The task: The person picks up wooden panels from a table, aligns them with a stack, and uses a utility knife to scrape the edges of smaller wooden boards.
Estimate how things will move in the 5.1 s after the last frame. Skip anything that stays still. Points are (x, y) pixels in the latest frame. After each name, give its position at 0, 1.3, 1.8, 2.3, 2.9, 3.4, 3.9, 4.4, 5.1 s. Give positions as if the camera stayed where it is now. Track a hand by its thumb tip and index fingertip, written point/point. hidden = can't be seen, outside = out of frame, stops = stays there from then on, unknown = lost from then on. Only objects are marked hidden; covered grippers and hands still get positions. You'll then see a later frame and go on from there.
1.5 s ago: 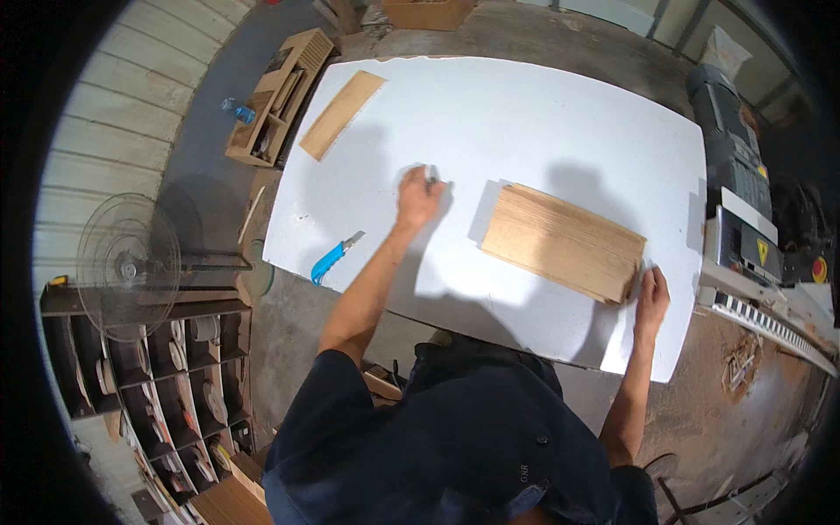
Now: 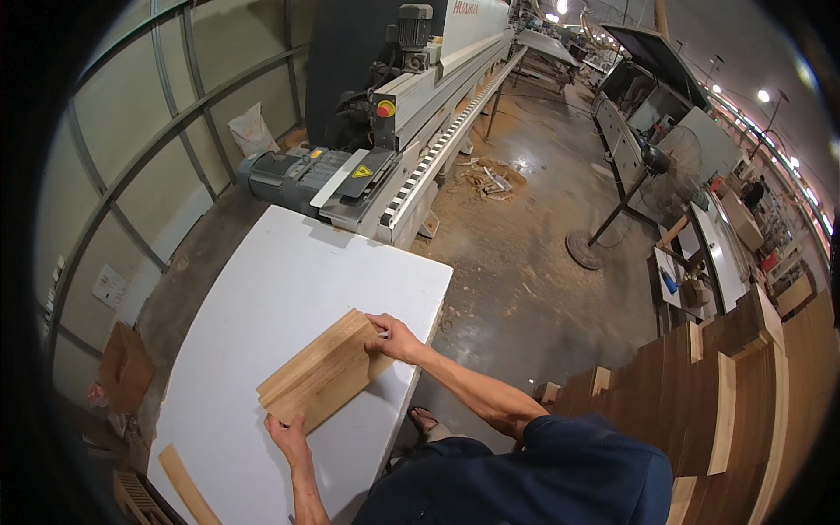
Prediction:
stack of small wooden panels: (324, 373) (343, 374) (342, 362) (400, 340) (549, 448) outside hidden hidden hidden
left hand: (301, 410)/(288, 401) (314, 421)/(287, 405) (288, 392)/(290, 394) (332, 333)/(334, 346) (506, 400)/(509, 401) (734, 488)/(722, 492) unknown
right hand: (368, 343)/(364, 315) (396, 351)/(386, 320) (382, 315)/(386, 315) (454, 307)/(459, 318) (605, 488)/(600, 478) unknown

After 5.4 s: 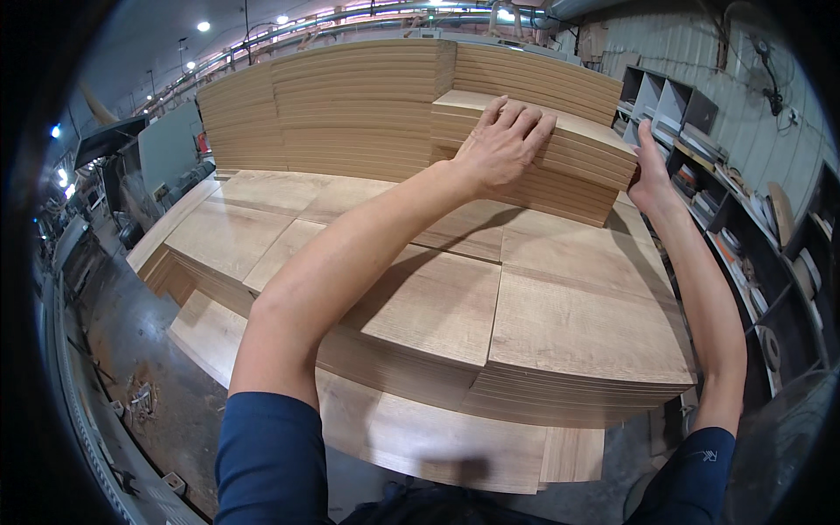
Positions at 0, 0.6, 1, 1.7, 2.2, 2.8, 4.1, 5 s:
left hand: (531, 160)/(553, 116) (550, 184)/(562, 125) (545, 179)/(558, 120) (529, 166)/(537, 103) (524, 161)/(532, 102) (523, 161)/(528, 103) (625, 133)/(616, 98) (549, 229)/(566, 188)
right hand: (647, 120)/(608, 140) (658, 122)/(623, 135) (659, 119)/(626, 133) (662, 98)/(641, 110) (632, 161)/(624, 149) (648, 109)/(604, 131) (686, 421)/(670, 411) unknown

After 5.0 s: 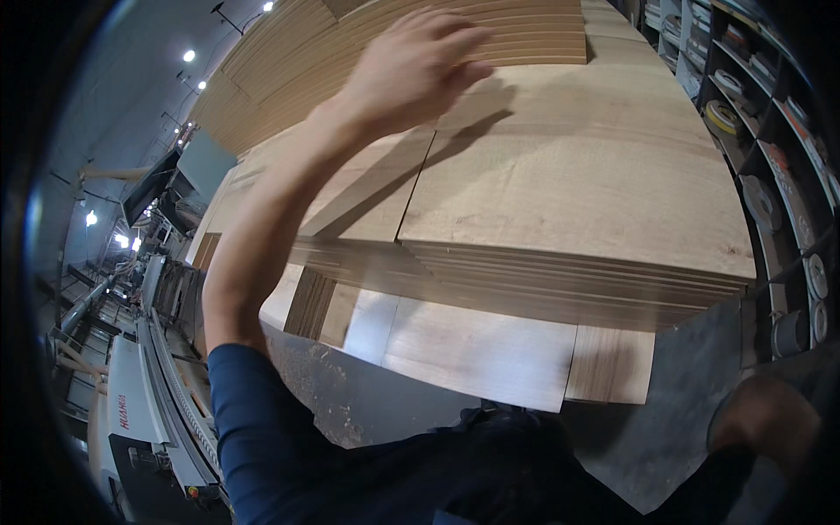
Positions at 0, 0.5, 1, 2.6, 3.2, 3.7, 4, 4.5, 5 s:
left hand: (488, 80)/(496, 31) (332, 171)/(331, 147) (302, 203)/(298, 172) (259, 208)/(265, 213) (229, 260)/(234, 243) (171, 294)/(189, 274) (184, 235)/(209, 217) (198, 208)/(228, 193) (206, 199)/(236, 180)

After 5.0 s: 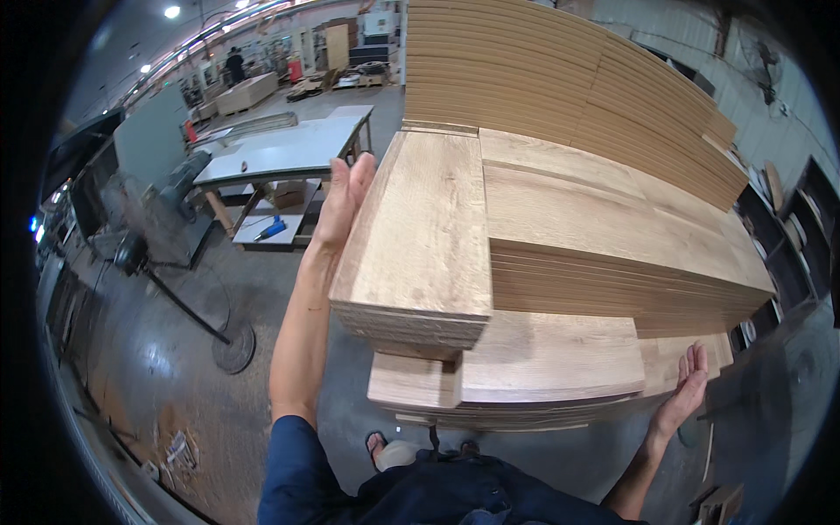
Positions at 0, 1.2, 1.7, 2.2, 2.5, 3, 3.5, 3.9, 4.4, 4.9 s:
left hand: (334, 157)/(378, 157) (407, 123)/(421, 125) (441, 95)/(450, 90) (438, 94)/(448, 89) (446, 103)/(456, 99) (442, 99)/(435, 101) (441, 98)/(441, 100) (444, 96)/(438, 103) (444, 101)/(448, 106) (443, 112)/(441, 74)
right hand: (706, 372)/(703, 345) (633, 466)/(659, 443) (401, 468)/(517, 495) (353, 176)/(378, 148) (401, 132)/(435, 144) (430, 134)/(445, 129) (428, 135)/(448, 130) (427, 139)/(455, 145) stops

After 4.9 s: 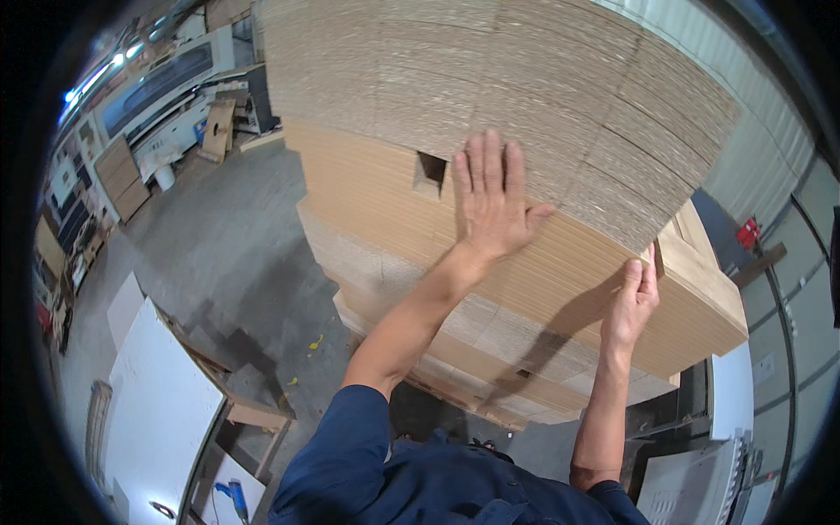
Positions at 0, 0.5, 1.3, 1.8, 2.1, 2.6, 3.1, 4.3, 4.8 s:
left hand: (553, 206)/(508, 144) (509, 144)/(435, 88) (459, 80)/(382, 47) outside outside outside (529, 91)/(515, 23) (639, 513)/(644, 507) (693, 443)/(694, 436)
right hand: (636, 258)/(647, 238) (634, 257)/(645, 239) (635, 256)/(649, 238) (634, 258)/(648, 241) (630, 258)/(646, 240) (774, 143)/(740, 103) (718, 239)/(727, 197) outside (721, 460)/(716, 459)

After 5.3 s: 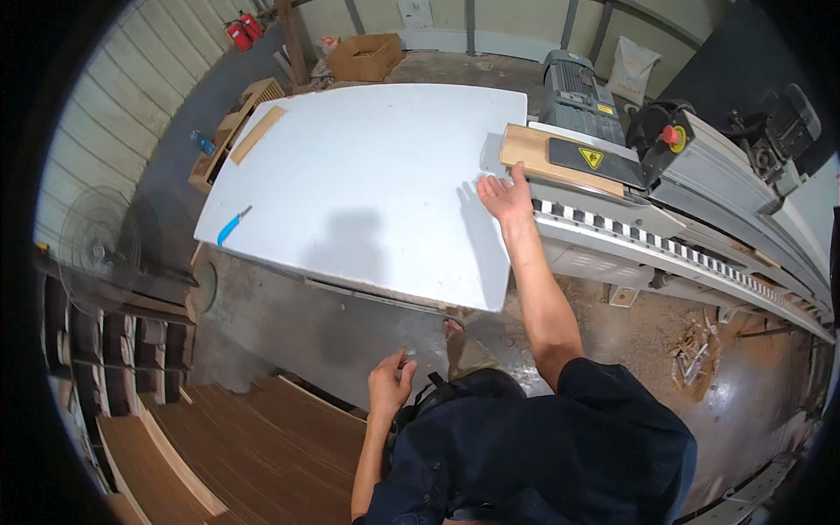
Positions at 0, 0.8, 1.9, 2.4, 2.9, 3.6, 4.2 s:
small oak-finish board: (546, 157) (464, 210) (387, 189) (410, 183) (450, 183) (377, 169) (401, 175)
left hand: (414, 363)/(405, 351) (397, 194)/(399, 188) (259, 220)/(254, 204) (253, 209)/(245, 186) (209, 164)/(212, 158) (232, 202)/(219, 182) (241, 209)/(233, 192)
right hand: (518, 162)/(498, 175) (422, 243)/(416, 241) (390, 164)/(402, 126) (339, 183)/(314, 161) (340, 170)/(311, 143) (305, 170)/(276, 153) (320, 173)/(300, 159)

